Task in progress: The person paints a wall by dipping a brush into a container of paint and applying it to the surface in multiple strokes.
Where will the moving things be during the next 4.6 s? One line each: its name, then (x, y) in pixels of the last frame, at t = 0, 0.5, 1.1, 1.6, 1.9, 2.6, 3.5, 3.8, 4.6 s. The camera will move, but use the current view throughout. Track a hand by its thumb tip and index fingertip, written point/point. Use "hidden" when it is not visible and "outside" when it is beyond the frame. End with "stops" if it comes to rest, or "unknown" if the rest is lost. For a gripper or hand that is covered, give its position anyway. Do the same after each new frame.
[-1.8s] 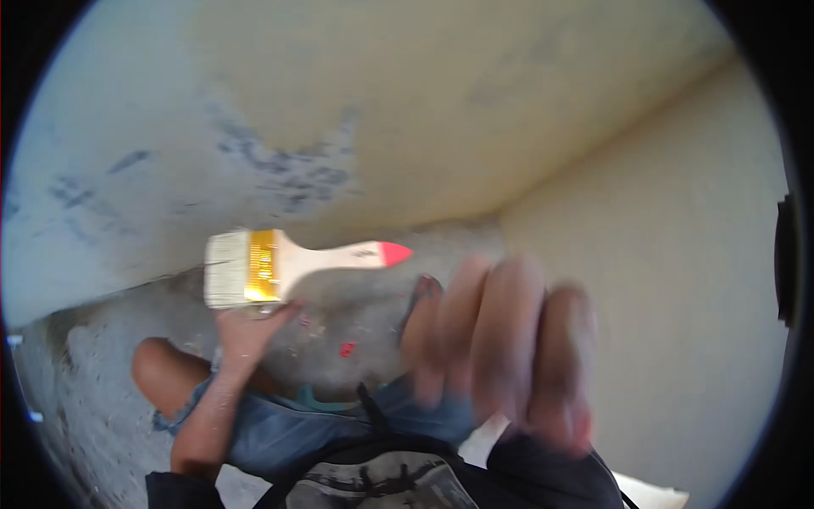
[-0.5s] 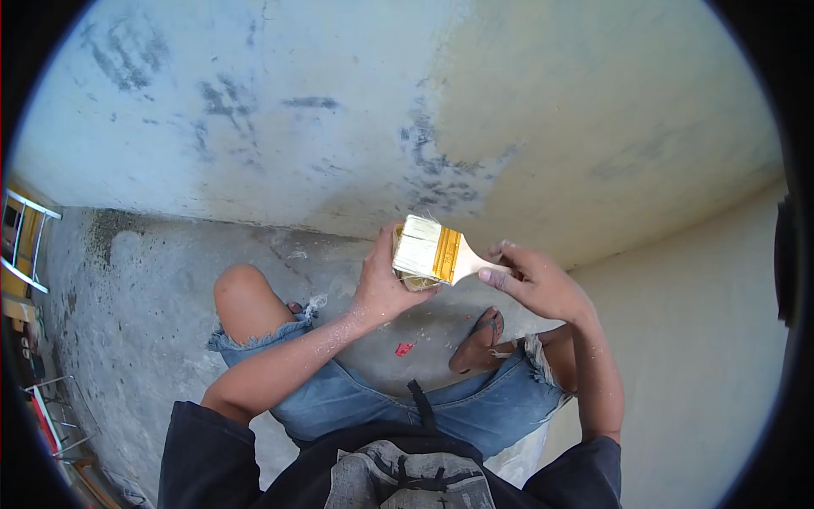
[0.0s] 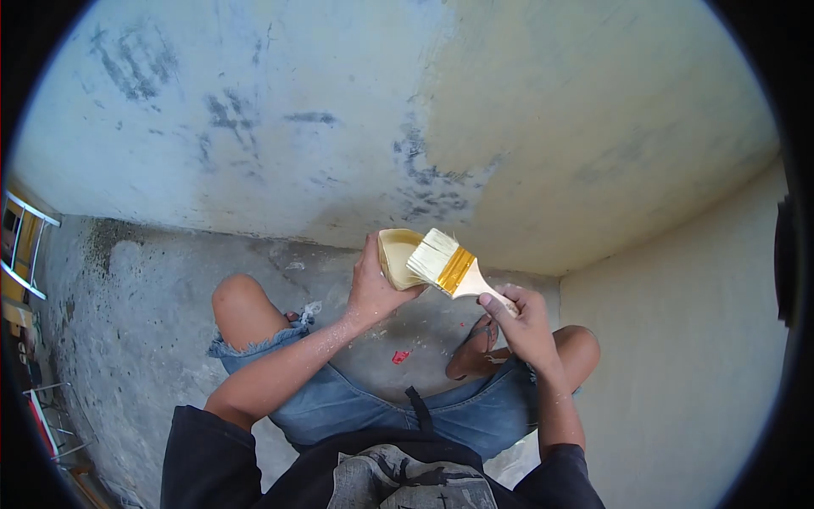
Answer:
wooden paintbrush with red tip: (466, 279) (470, 266) (448, 237) (515, 182) (453, 238) (480, 196) (468, 211) (450, 253) (462, 262)
small cream paint container: (399, 258) (401, 254) (350, 234) (355, 233) (350, 234) (356, 235) (353, 232) (354, 232) (373, 234)
left hand: (424, 284)/(394, 235) (422, 280)/(391, 236) (385, 263)/(347, 218) (389, 262)/(358, 218) (384, 259)/(353, 219) (387, 259)/(358, 219) (385, 256)/(358, 219) (386, 256)/(359, 219) (400, 258)/(373, 220)
right hand: (483, 299)/(486, 305) (473, 294)/(462, 299) (448, 251)/(444, 252) (521, 208)/(504, 220) (452, 253)/(447, 256) (483, 222)/(469, 224) (474, 234)/(461, 237) (454, 262)/(448, 269) (464, 267)/(458, 273)

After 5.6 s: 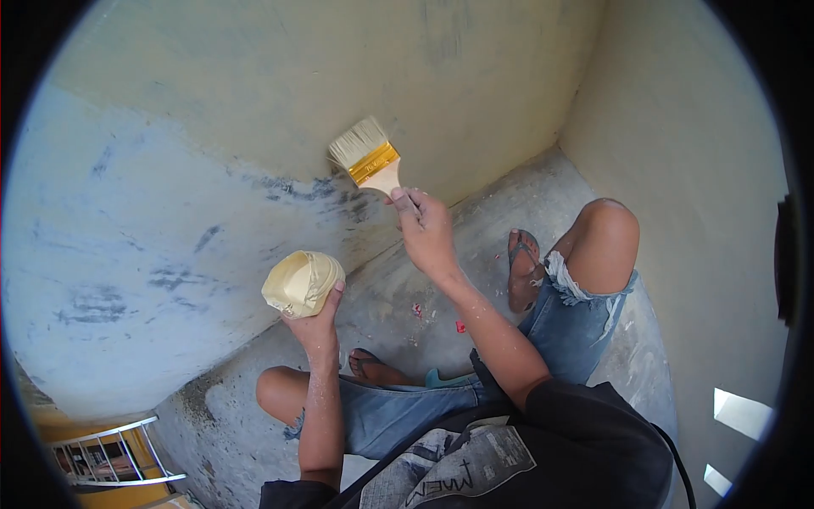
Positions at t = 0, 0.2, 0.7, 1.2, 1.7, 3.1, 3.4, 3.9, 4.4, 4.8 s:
wooden paintbrush with red tip: (379, 172) (403, 213) (387, 104) (432, 202) outside (403, 221) (370, 194) (383, 218) (351, 178) (398, 240)
small cream paint container: (303, 284) (298, 289) (293, 286) (288, 286) (289, 281) (284, 289) (281, 294) (281, 298) (288, 295) (287, 295)
left hand: (338, 284)/(298, 270) (334, 289)/(295, 276) (328, 286)/(290, 272) (323, 287)/(277, 274) (324, 286)/(276, 270) (321, 290)/(274, 278) (317, 294)/(271, 283) (318, 298)/(272, 288) (323, 294)/(278, 284) (326, 295)/(284, 282)
right hand: (398, 193)/(394, 203) (414, 227)/(413, 234) (414, 122)/(403, 139) (443, 205)/(444, 224) outside (408, 231)/(416, 240) (384, 205)/(386, 224) (389, 233)/(395, 248) (368, 202)/(372, 231) (405, 246)/(410, 263)

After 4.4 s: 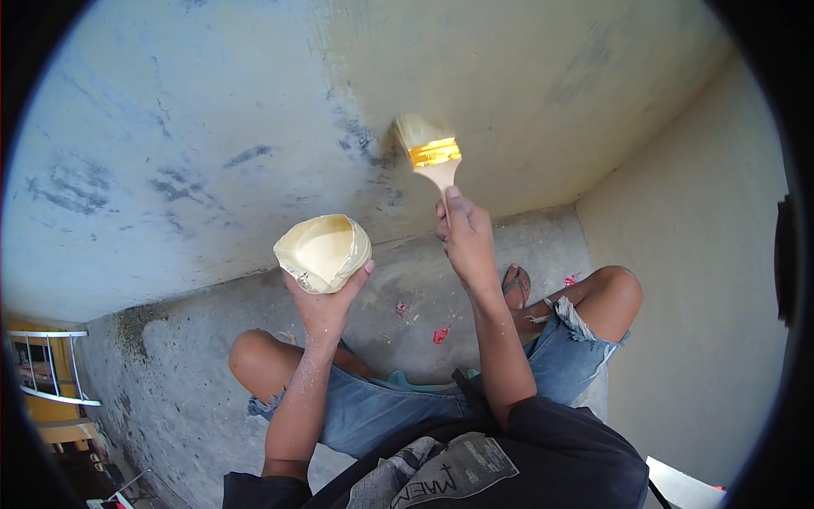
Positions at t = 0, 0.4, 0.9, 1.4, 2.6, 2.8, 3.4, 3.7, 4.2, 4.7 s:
wooden paintbrush with red tip: (438, 163) (414, 237) (425, 186) (439, 255) (426, 241) (379, 244) (426, 241) (360, 254) (390, 237) (470, 194)
small cream paint container: (323, 253) (323, 253) (327, 253) (334, 253) (332, 256) (329, 255) (328, 262) (297, 269) (269, 241) (314, 244)
left hand: (367, 266)/(313, 237) (368, 267)/(322, 238) (370, 264)/(329, 237) (374, 264)/(332, 238) (373, 268)/(330, 242) (367, 268)/(326, 240) (369, 273)/(325, 246) (328, 276)/(294, 252) (297, 245)/(279, 233) (348, 257)/(310, 233)
right hand: (446, 191)/(434, 221) (420, 244)/(416, 262) (432, 210)/(419, 234) (437, 266)/(431, 275) (419, 253)/(422, 251) (388, 267)/(391, 264) (418, 253)/(423, 249) (369, 266)/(370, 265) (521, 246)/(506, 232) (528, 187)/(450, 206)

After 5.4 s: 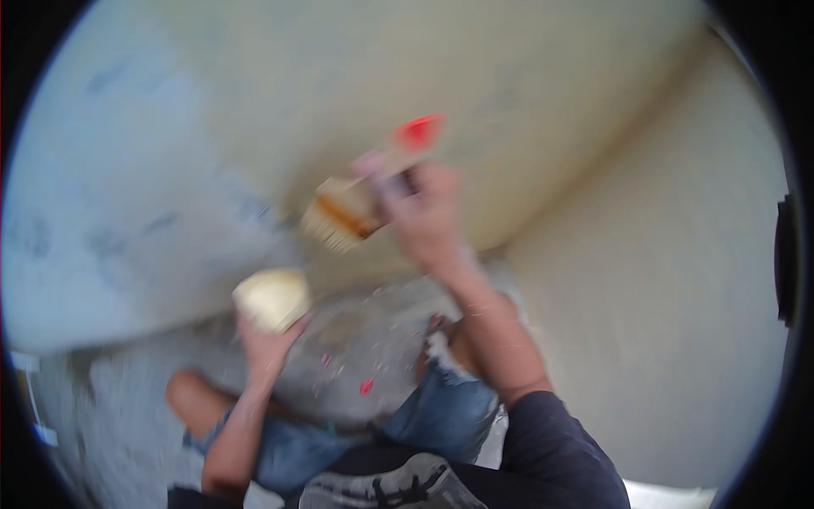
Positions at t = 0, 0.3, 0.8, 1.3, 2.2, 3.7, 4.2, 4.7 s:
wooden paintbrush with red tip: (365, 195) (308, 220) (289, 272) (287, 288) (285, 290) (342, 261) stops
small cream paint container: (272, 299) (289, 297) (291, 305) (302, 309) (300, 306) (280, 301) stops
left hand: (307, 318)/(266, 287) (315, 312)/(268, 281) (315, 319)/(268, 285) (321, 329)/(277, 285) (319, 326)/(273, 282) (316, 317)/(267, 285) stops
right hand: (355, 168)/(373, 189) (326, 173)/(326, 191) (284, 251)/(299, 252) (274, 278)/(290, 267) (271, 280)/(286, 268) (345, 242)/(354, 240) stops

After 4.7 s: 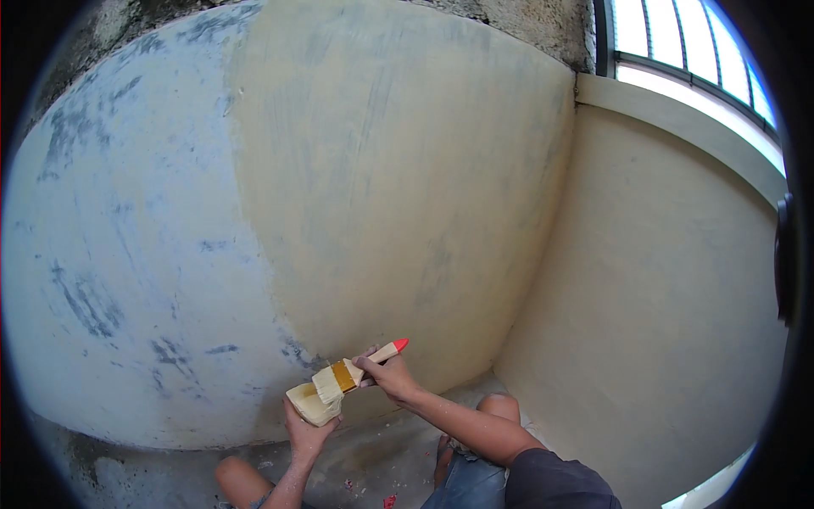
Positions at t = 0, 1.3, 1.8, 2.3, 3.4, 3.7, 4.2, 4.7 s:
wooden paintbrush with red tip: (354, 372) (352, 371) (351, 372) (371, 352) (547, 250) (559, 182) (553, 244) (576, 99)
right hand: (355, 358)/(360, 361) (355, 358)/(359, 361) (354, 357)/(358, 361) (381, 343)/(381, 345) (557, 239)/(560, 245) (566, 172)/(568, 179) (560, 233)/(564, 240) (589, 80)/(597, 93)

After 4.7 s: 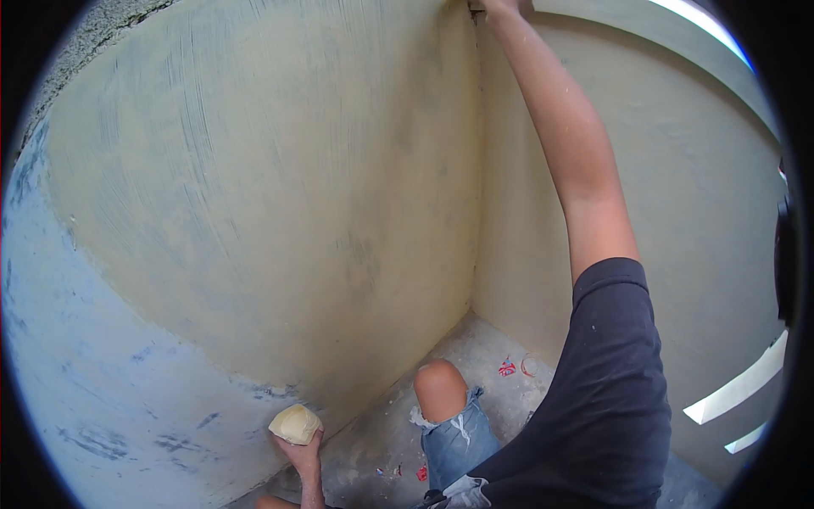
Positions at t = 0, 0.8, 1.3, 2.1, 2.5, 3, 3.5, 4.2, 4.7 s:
wooden paintbrush with red tip: (472, 6) (470, 33) (479, 251) (481, 153) (460, 96) (462, 203) (449, 20) (459, 257) (469, 222)
right hand: outside (483, 26)/(491, 36) (482, 219)/(489, 222) (487, 146)/(492, 151) (464, 86)/(473, 89) (467, 193)/(475, 195) (451, 8)/(462, 14) (462, 249)/(465, 250) (473, 222)/(479, 222)

